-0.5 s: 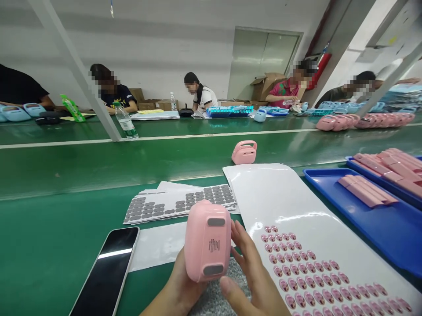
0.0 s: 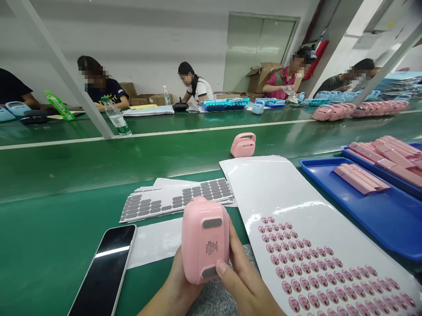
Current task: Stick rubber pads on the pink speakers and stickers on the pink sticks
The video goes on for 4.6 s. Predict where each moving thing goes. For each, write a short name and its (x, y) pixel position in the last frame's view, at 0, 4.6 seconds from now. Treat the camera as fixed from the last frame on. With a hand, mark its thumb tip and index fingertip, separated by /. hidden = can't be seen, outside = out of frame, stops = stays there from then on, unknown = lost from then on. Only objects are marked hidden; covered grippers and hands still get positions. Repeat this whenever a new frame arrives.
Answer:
left hand: (206, 230)/(211, 242) (327, 307)/(318, 292)
right hand: (216, 258)/(224, 216) outside

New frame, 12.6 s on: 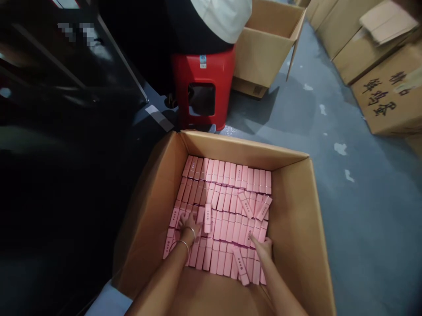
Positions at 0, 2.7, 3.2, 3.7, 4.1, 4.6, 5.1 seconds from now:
bunch of pink sticks: (223, 230) outside hidden hidden hidden hidden hidden

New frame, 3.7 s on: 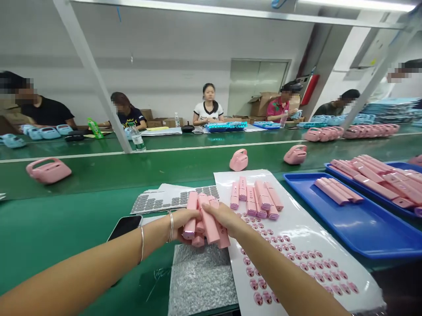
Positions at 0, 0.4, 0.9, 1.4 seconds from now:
bunch of pink sticks: (204, 220) (200, 220) (198, 227) (196, 227)
left hand: (203, 220)/(204, 223) (200, 219)/(193, 210) (198, 231)/(184, 208) (194, 235)/(181, 207)
right hand: (202, 203)/(202, 207) (205, 213)/(214, 196) (205, 218)/(209, 209) (201, 214)/(206, 203)

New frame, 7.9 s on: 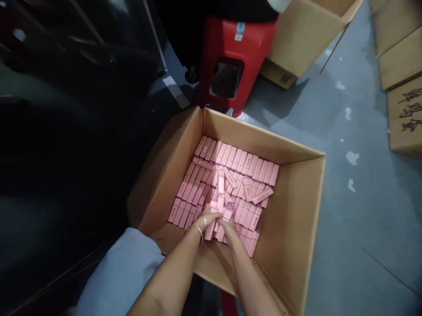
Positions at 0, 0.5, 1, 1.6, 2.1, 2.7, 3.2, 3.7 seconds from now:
small bunch of pink sticks: (220, 204) (290, 240) hidden hidden hidden hidden hidden hidden
left hand: (219, 210)/(217, 208) (288, 262)/(281, 230) unknown

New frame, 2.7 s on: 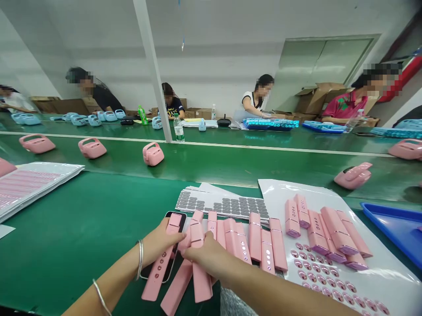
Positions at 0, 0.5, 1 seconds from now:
small bunch of pink sticks: (181, 263) (134, 227) (131, 231)
left hand: (186, 232)/(179, 225) (138, 209)/(130, 210) (132, 221)/(130, 210)
right hand: (186, 256)/(200, 239) (126, 220)/(154, 205) (132, 211)/(144, 207)

